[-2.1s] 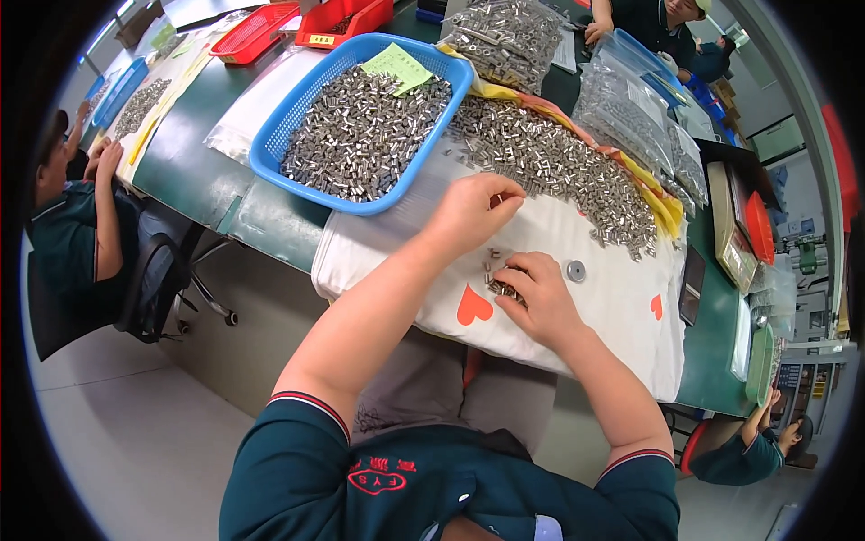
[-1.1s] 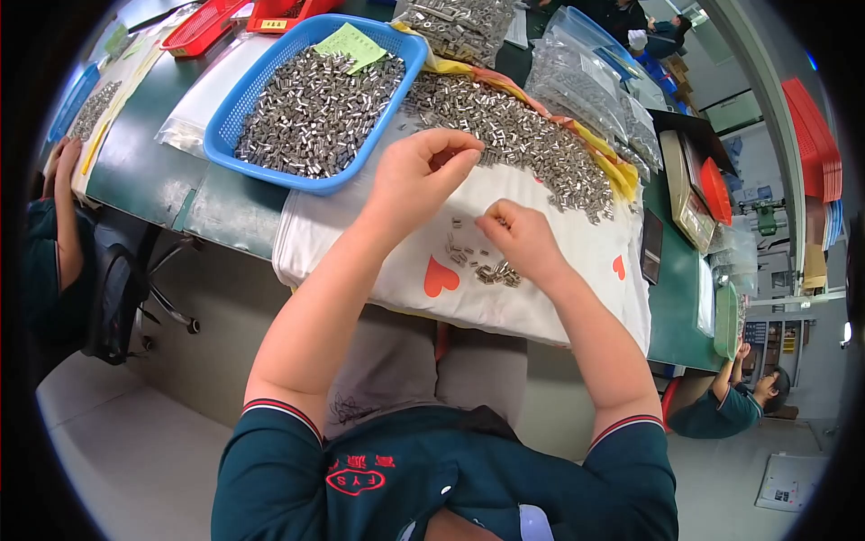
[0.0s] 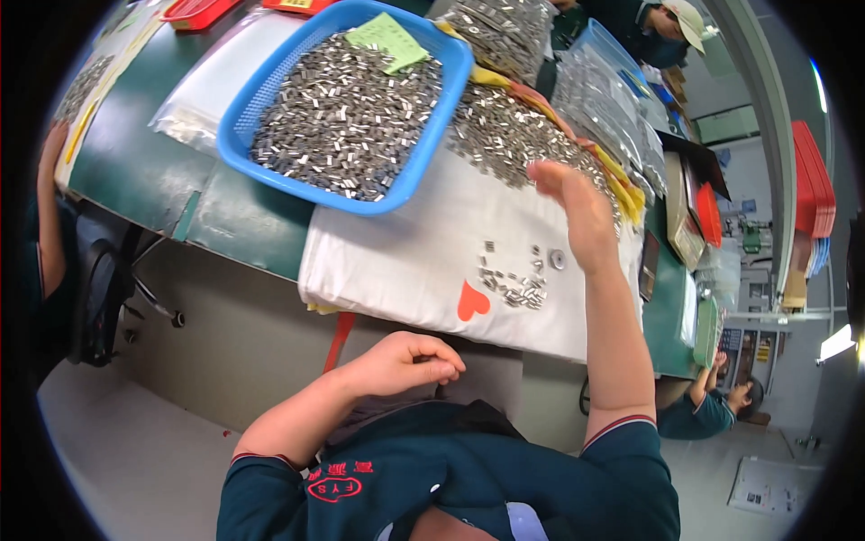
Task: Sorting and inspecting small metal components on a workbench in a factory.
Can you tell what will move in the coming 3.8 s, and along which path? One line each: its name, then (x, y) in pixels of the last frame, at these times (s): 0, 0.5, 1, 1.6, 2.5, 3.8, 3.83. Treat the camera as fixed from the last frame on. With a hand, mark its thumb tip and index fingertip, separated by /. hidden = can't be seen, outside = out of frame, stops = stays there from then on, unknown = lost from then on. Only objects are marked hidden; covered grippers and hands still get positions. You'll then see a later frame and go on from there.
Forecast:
handful of small metal sleeves: (526, 293) (515, 295) (533, 311) (524, 306) (506, 353) (487, 340) (486, 339)
left hand: (454, 374)/(463, 372) (487, 336)/(497, 342) (487, 330)/(497, 337) (502, 312)/(523, 331) (502, 323)/(525, 335) (486, 313)/(503, 325) (488, 311)/(504, 323)
right hand: (560, 176)/(533, 167) (521, 292)/(525, 274) (520, 304)/(525, 293) (511, 297)/(519, 283) (500, 369)/(505, 362) (483, 360)/(484, 352) (482, 365)/(483, 358)

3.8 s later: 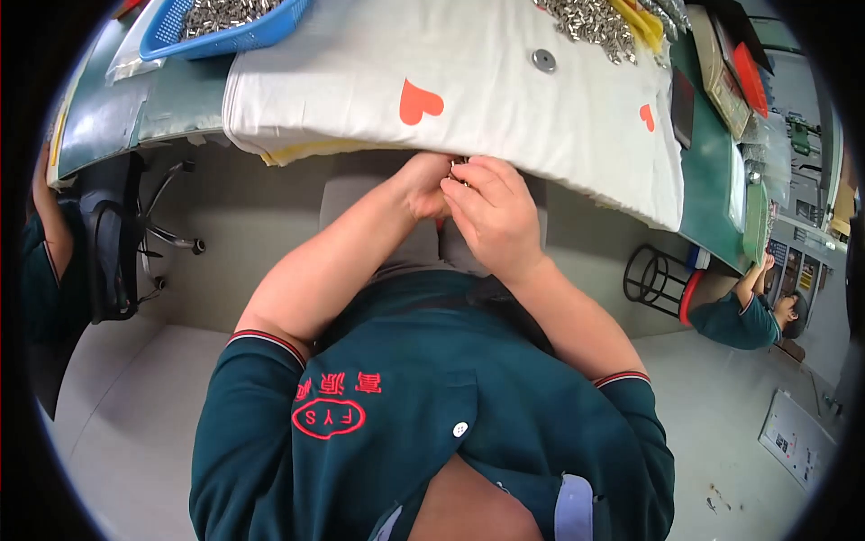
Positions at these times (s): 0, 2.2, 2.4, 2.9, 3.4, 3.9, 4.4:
round metal ring gauge: (543, 60) (543, 60) (543, 60) (544, 60) (530, 43) (536, 34) (525, 94)
left hand: (471, 142)/(494, 155) outside (494, 78)/(491, 61) (526, 52)/(525, 58) (524, 37)/(536, 38) (529, 27)/(549, 32) (508, 92)/(541, 99)
right hand: (457, 198)/(451, 184) (597, 165)/(595, 150) (578, 115)/(575, 101) (541, 76)/(548, 47) (603, 34)/(620, 30) outside outside

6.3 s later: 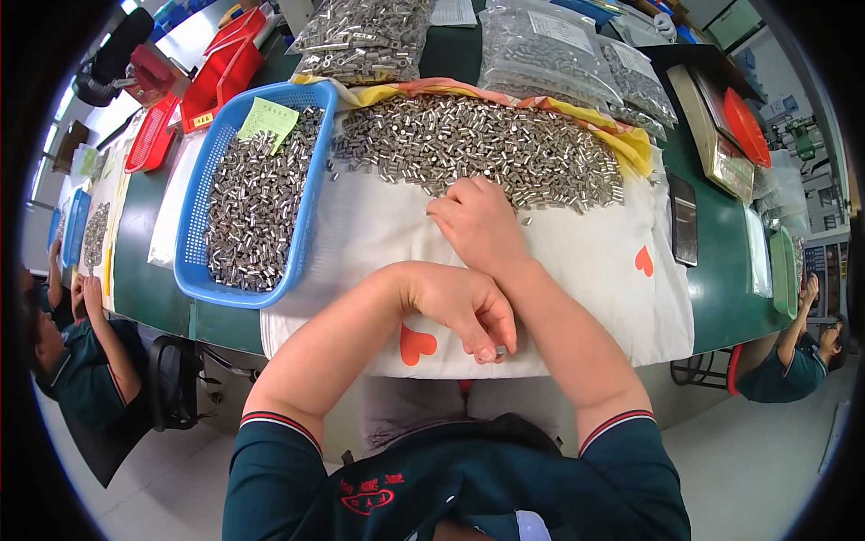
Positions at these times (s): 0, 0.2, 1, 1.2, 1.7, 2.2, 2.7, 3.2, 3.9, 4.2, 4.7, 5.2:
round metal ring gauge: (499, 352) (501, 321) (477, 231) (475, 237) (479, 243) (477, 236) (472, 239) (481, 267) (474, 240) (472, 241) (485, 268) (475, 237)
small metal sleeve: hidden (448, 217) (484, 232) (483, 239) hidden hidden hidden hidden hidden hidden hidden hidden
small metal sleeve: hidden hidden hidden hidden (506, 215) (495, 226) (480, 237) (475, 263) (467, 303) stops
small metal sleeve: hidden hidden hidden hidden hidden hidden hidden (529, 222) (483, 237) (480, 240) (475, 268) (470, 296)
small metal sleeve: hidden hidden hidden hidden hidden hidden hidden hidden hidden hidden (518, 216) (487, 234)
left hand: (483, 360)/(508, 352) (484, 336)/(506, 319) (473, 248)/(477, 218) (475, 253)/(481, 223) (476, 262)/(486, 230) (474, 253)/(480, 222) (475, 257)/(477, 228) (480, 286)/(485, 257) (475, 258)/(480, 226) (472, 259)/(474, 230) (481, 286)/(489, 257) (477, 255)/(480, 226)
right hand: (441, 221)/(436, 210) (455, 217)/(454, 213) (491, 238)/(491, 230) (493, 243)/(496, 232) (518, 223)/(518, 217) (507, 229)/(507, 225) (495, 244)/(494, 239) (533, 234)/(534, 223) (496, 246)/(493, 240) (490, 248)/(491, 240) (526, 227)/(526, 216) (503, 238)/(500, 232)

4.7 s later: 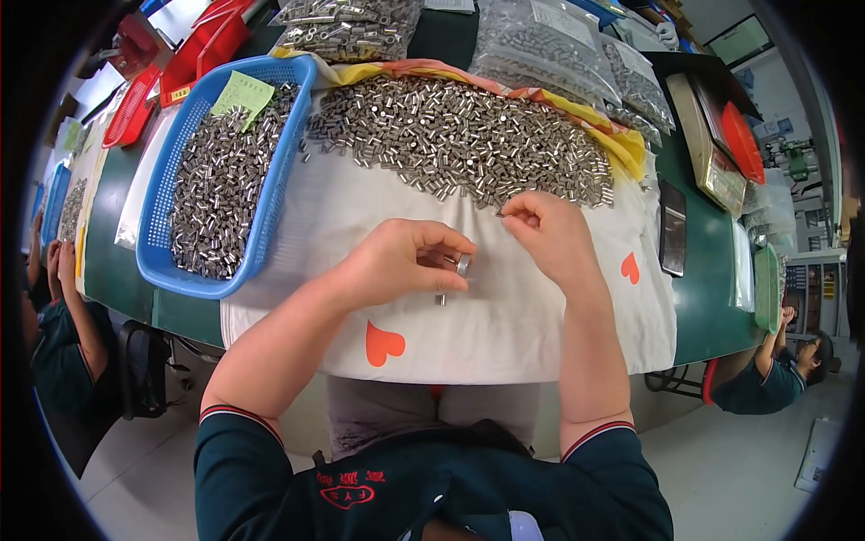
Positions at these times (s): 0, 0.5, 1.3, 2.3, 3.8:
round metal ring gauge: (462, 266) (454, 232) (456, 248) (454, 228) (452, 227)
small metal sleeve: (450, 265) (443, 294) stops
small metal sleeve: (500, 212) (466, 229) (464, 246) hidden hidden
left hand: (457, 285)/(466, 254) (454, 252)/(459, 220) (455, 268)/(462, 237) (452, 249)/(457, 212) (454, 245)/(457, 212)
right hand: (509, 224)/(509, 213) (483, 234)/(480, 228) (477, 248)/(475, 240) (476, 237)/(472, 228) (484, 229)/(479, 223)

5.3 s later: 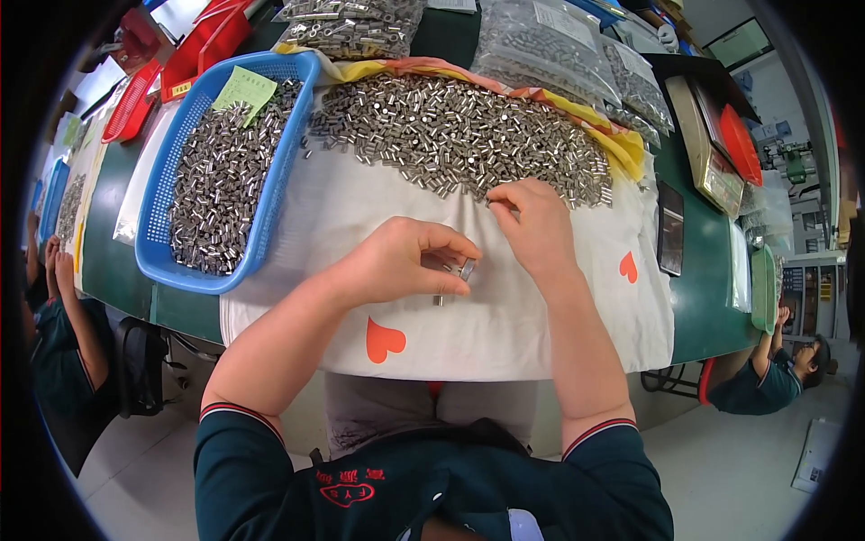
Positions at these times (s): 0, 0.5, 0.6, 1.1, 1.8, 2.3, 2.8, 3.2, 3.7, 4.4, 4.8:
round metal ring gauge: (468, 269) (455, 220) (455, 219) (454, 223) (465, 258) (454, 228) (457, 219) (455, 236) (463, 255) (452, 221) (453, 224)
small metal sleeve: (488, 203) (465, 221) (463, 222) (461, 226) hidden hidden hidden hidden hidden hidden hidden
small metal sleeve: hidden hidden hidden hidden (475, 199) (472, 205) (464, 221) (464, 232) hidden hidden hidden
small metal sleeve: hidden hidden hidden hidden hidden hidden hidden hidden (469, 198) (462, 221) (462, 228)
left hand: (459, 290)/(471, 253) (452, 238)/(456, 204) (452, 238)/(457, 204) (452, 243)/(455, 212) (459, 280)/(469, 247) (454, 246)/(461, 216) (453, 238)/(457, 208) (458, 255)/(463, 224) (460, 278)/(467, 243) (450, 237)/(455, 206) (454, 244)/(458, 212)
right hand: (498, 206)/(498, 196) (477, 231)/(475, 222) (474, 232)/(472, 224) (471, 234)/(472, 229) (487, 208)/(484, 199) (484, 214)/(482, 207) (472, 232)/(470, 222) (476, 231)/(477, 220) (481, 204)/(479, 199) (468, 232)/(469, 222) (473, 233)/(474, 224)

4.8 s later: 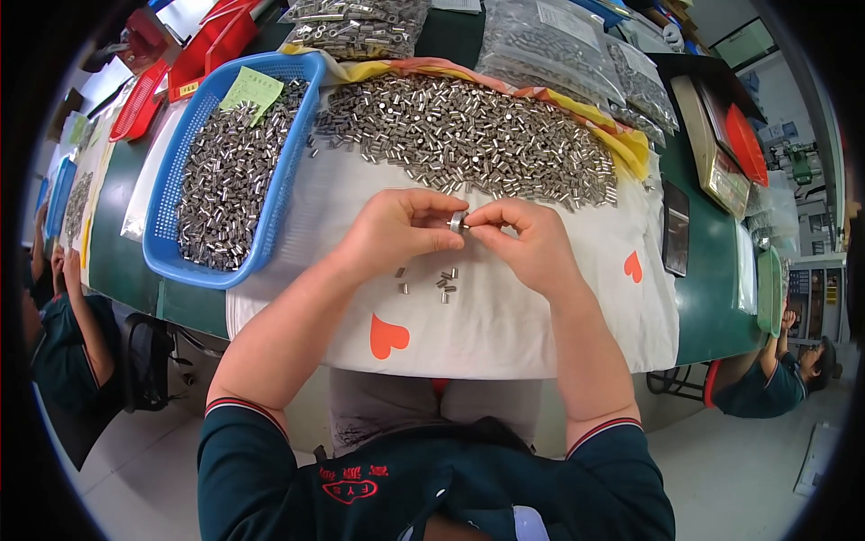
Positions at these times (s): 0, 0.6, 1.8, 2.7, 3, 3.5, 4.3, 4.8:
round metal ring gauge: (457, 222) (466, 255) (456, 229) (463, 243) (455, 211) (456, 219) (461, 255) (454, 212)
small metal sleeve: hidden (468, 200) (464, 226) hidden hidden hidden hidden hidden
small metal sleeve: hidden hidden hidden (469, 194) (470, 212) (462, 223) hidden hidden
left hand: (457, 241)/(462, 210) (460, 279)/(469, 245) (455, 246)/(461, 215) (458, 265)/(467, 233) (454, 228)/(458, 197) (453, 235)/(455, 205) (458, 276)/(467, 241) (453, 230)/(457, 199)
right hand: (476, 230)/(477, 222) (477, 209)/(476, 196) (474, 232)/(474, 223) (478, 201)/(479, 194) (479, 218)/(478, 209) (471, 228)/(476, 224) (492, 200)/(493, 193) (488, 209)/(487, 205)

